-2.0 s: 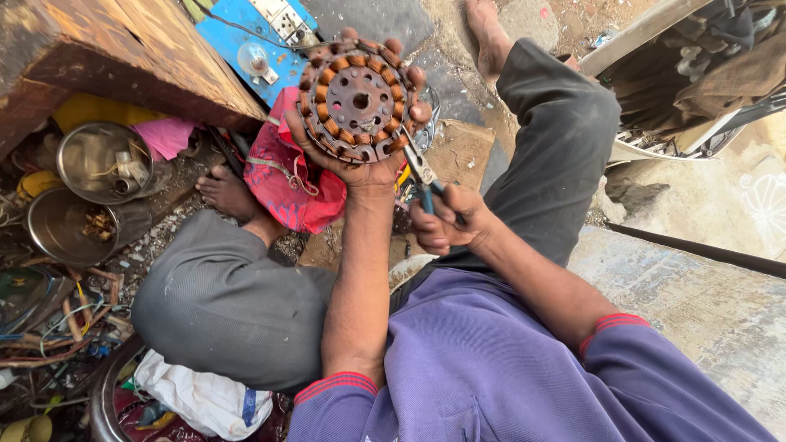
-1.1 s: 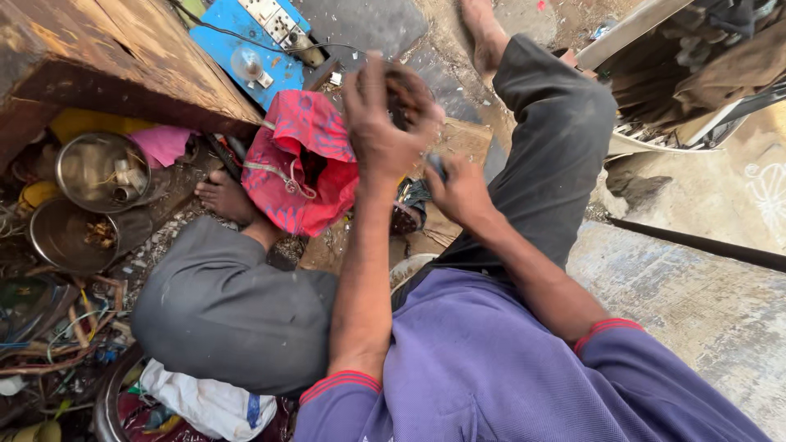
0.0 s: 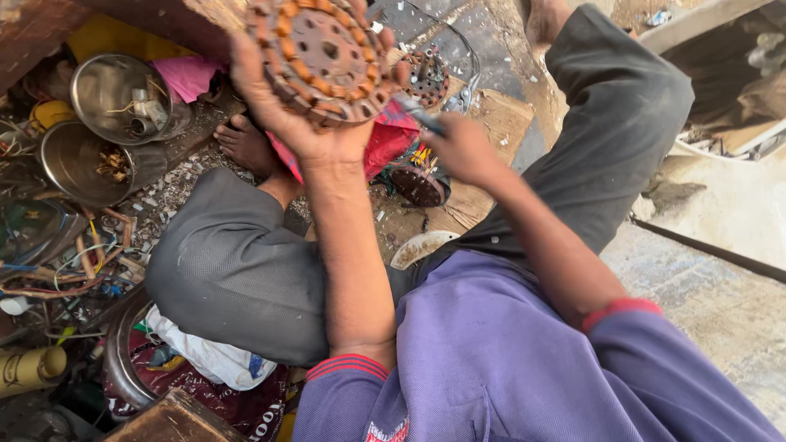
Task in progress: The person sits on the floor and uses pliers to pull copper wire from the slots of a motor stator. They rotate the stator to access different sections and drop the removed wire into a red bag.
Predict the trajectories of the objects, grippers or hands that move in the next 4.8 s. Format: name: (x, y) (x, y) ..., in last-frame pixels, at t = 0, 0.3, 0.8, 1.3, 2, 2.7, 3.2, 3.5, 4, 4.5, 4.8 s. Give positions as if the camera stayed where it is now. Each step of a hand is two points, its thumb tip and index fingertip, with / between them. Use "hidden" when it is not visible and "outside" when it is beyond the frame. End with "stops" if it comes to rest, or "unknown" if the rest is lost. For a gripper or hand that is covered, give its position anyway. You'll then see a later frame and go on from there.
round motor stator with copper coils: (322, 55) (434, 84) (468, 90) (432, 93) (395, 70) (417, 53) (324, 65) (320, 66) (315, 68) (303, 71) (380, 68)
blue-handled pliers: (422, 117) (512, 49) (503, 37) (510, 46) (465, 171) (461, 161) (393, 150) (375, 130) (394, 98) (431, 76) (504, 107)
red patterned bag: (362, 141) (362, 141) (362, 141) (362, 141) (362, 141) (362, 141) (362, 141) (362, 141) (372, 121) (371, 121) (355, 122)
left hand: (238, 48)/(322, 2) (387, 49)/(455, 39) (441, 83)/(483, 88) (369, 77)/(425, 41) (378, 79)/(389, 19) (457, 76)/outside (302, 50)/(304, 18) (292, 47)/(300, 20) (261, 57)/(299, 32) (233, 64)/(289, 24) (309, 63)/(372, 9)
right hand: (424, 134)/(426, 126) (499, 76)/(487, 79) (485, 46)/(477, 56) (499, 68)/(496, 62) (494, 184)/(473, 198) (457, 184)/(474, 196) (413, 164)/(416, 153) (396, 146)/(404, 134) (389, 124)/(404, 116) (423, 83)/(426, 105) (506, 142)/(490, 145)

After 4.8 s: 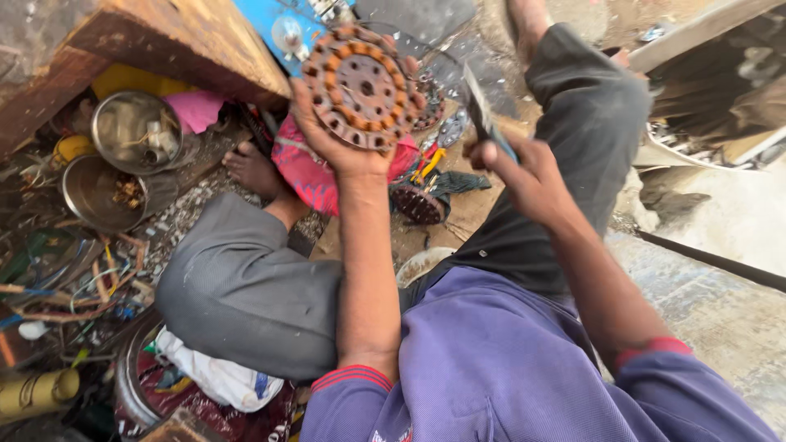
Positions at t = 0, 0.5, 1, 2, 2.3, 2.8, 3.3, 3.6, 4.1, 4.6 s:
round motor stator with copper coils: (361, 88) (443, 93) (449, 86) (463, 69) (486, 77) (398, 67) (421, 77) (421, 81) (421, 77) (457, 96)
blue-handled pliers: (484, 120) (503, 177) (496, 162) (505, 147) (376, 155) (482, 134) (501, 159) (502, 161) (499, 151) (498, 145)
left hand: (294, 87)/(351, 36) (397, 78)/(443, 37) (404, 77)/(434, 30) (475, 58)/(448, 14) (503, 71)/(476, 15) (328, 59)/(394, 12) (352, 55)/(427, 16) (357, 56)/(425, 17) (358, 54)/(430, 22) (396, 82)/(467, 43)
right hand: (486, 154)/(474, 156) (525, 197)/(512, 212) (506, 171)/(497, 195) (504, 162)/(515, 166) (387, 165)/(393, 154) (480, 154)/(479, 158) (517, 181)/(503, 185) (523, 184)/(514, 192) (516, 168)/(502, 183) (513, 148)/(511, 183)

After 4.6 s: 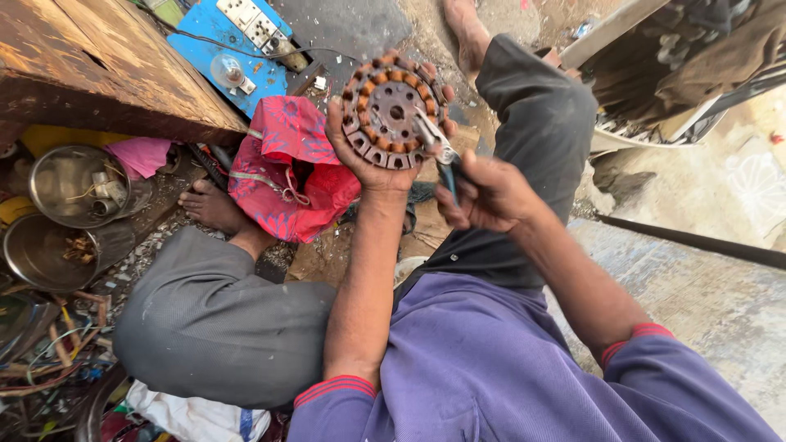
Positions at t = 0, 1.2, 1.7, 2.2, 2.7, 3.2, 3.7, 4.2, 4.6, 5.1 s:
round motor stator with copper coils: (393, 113) (414, 100) (412, 96) (360, 98) (363, 108) (344, 107) (369, 100) (408, 97) (381, 91) (424, 93)
blue-handled pliers: (443, 153) (340, 167) (340, 162) (483, 151) (471, 153) (441, 152) (438, 140) (468, 150) (509, 106) (353, 184)
left hand: (333, 107)/(393, 64) (393, 79)/(404, 43) (382, 77)/(406, 50) (287, 84)/(362, 48) (291, 83)/(368, 48) (276, 91)/(348, 54) (302, 84)/(370, 57) (426, 101)/(393, 64) (387, 85)/(392, 81) (411, 91)/(428, 60)
right hand: (457, 154)/(462, 187) (353, 171)/(359, 160) (359, 172)/(359, 163) (500, 180)/(484, 173) (498, 175)/(501, 183) (457, 179)/(450, 184) (466, 147)/(466, 186) (460, 172)/(467, 181) (514, 144)/(527, 147) (371, 194)/(372, 183)

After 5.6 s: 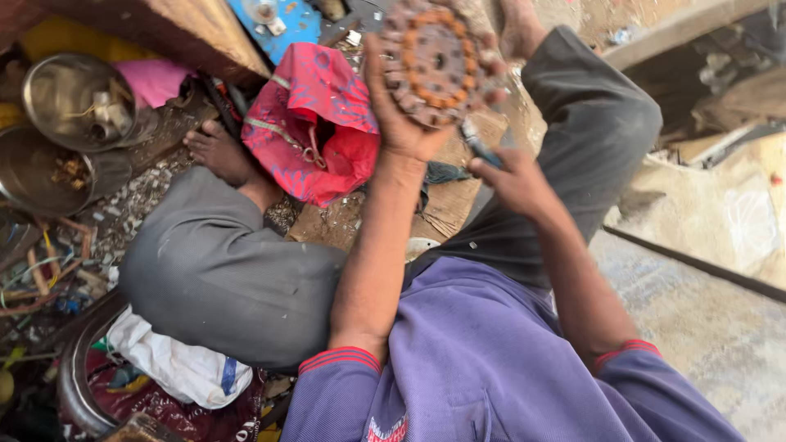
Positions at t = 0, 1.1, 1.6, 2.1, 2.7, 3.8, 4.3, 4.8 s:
round motor stator with copper coils: (432, 64) (467, 84) (455, 68) (492, 79) (438, 72) (433, 64) (439, 64) (442, 67)
blue-handled pliers: (478, 145) (488, 161) (548, 122) (377, 146) (472, 151) (507, 159) (541, 111) (480, 106)
left hand: (364, 44)/(454, 15) (447, 65)/(482, 31) (426, 44)/(456, 31) (483, 64)/(495, 37) (386, 44)/(462, 28) (372, 46)/(455, 19) (395, 49)/(450, 24) (430, 60)/(446, 34)
right hand: (473, 168)/(481, 177) (513, 168)/(498, 198) (540, 137)/(558, 151) (395, 169)/(392, 151) (463, 164)/(462, 162) (517, 190)/(498, 197) (509, 155)/(511, 140) (456, 137)/(474, 110)

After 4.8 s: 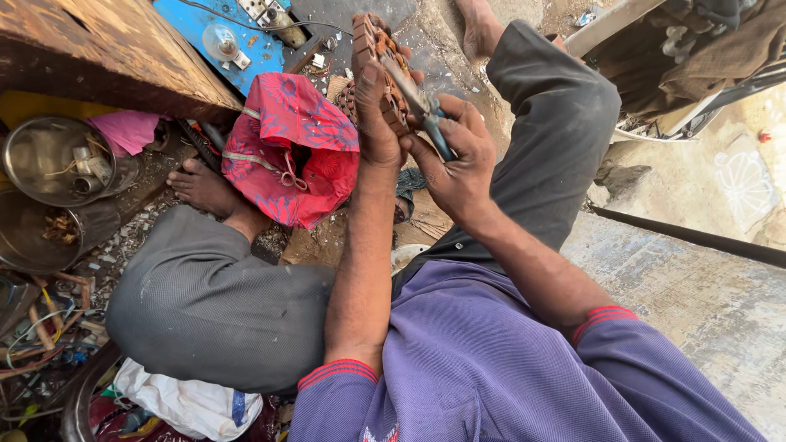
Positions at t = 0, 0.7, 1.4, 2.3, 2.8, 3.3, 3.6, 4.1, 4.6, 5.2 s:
round motor stator with copper coils: (384, 76) (249, 99) (211, 122) (210, 108) (359, 88) (377, 84) (369, 91) (418, 95) (399, 78) (390, 97)
blue-handled pliers: (421, 108) (364, 138) (388, 123) (415, 112) (452, 170) (461, 163) (447, 156) (455, 138) (525, 111) (333, 193)
red patterned bag: (291, 150) (291, 150) (314, 150) (288, 157) stops
left hand: (369, 72)/(385, 45) (209, 82)/(205, 67) (147, 120)/(179, 89) (136, 113)/(187, 60) (283, 80)/(370, 33) (309, 81)/(388, 33) (303, 93)/(381, 36) (412, 81)/(407, 28) (450, 88)/(348, 33) (382, 81)/(375, 51)
right hand: (405, 141)/(417, 112) (356, 168)/(360, 156) (367, 156)/(388, 149) (403, 126)/(404, 135) (470, 195)/(453, 186) (489, 177)/(459, 189) (470, 173)/(447, 184) (474, 150)/(448, 174) (505, 109)/(501, 128) (332, 197)/(328, 212)

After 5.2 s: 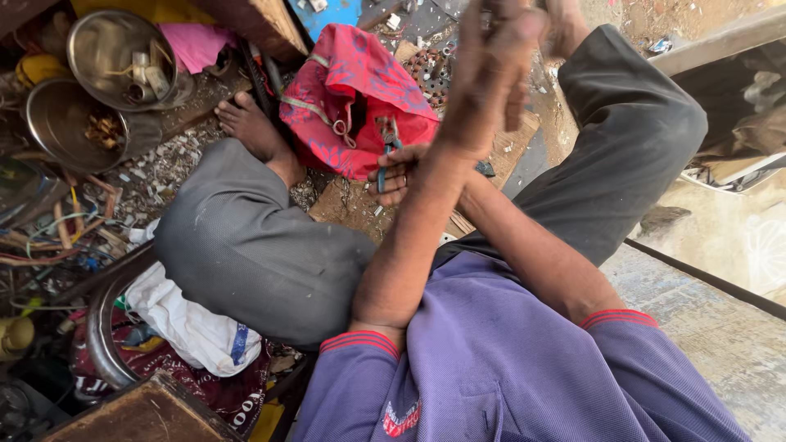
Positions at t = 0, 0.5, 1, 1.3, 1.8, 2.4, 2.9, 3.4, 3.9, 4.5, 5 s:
round motor stator with copper coils: (511, 59) (526, 61) (547, 62) (541, 52) (502, 33) (507, 45) (477, 35) (487, 34) (499, 77) (500, 46) (573, 76)
blue-handled pliers: (389, 150) (438, 136) (428, 80) (432, 72) (575, 109) (584, 150) (551, 133) (545, 136) (522, 175) (624, 90) (415, 124)
red patterned bag: (354, 103) (346, 99) (347, 99) (353, 90) (373, 91) stops
left hand: (520, 36)/(507, 4) (509, 22)/(534, 5) (531, 32)/(559, 25) (516, 29)/(558, 20) (427, 1)/outside (432, 7)/outside outside (410, 4)/outside (441, 14)/(546, 2) (503, 22)/outside (543, 33)/(598, 39)
right hand: (388, 154)/(378, 168) (444, 169)/(448, 160) (410, 118)/(426, 116) (419, 111)/(434, 111) (566, 140)/(548, 133) (600, 182)/(571, 172) (578, 151)/(545, 163) (576, 156)/(545, 176) (559, 158)/(538, 207) (599, 101)/(590, 114) (438, 147)/(447, 142)

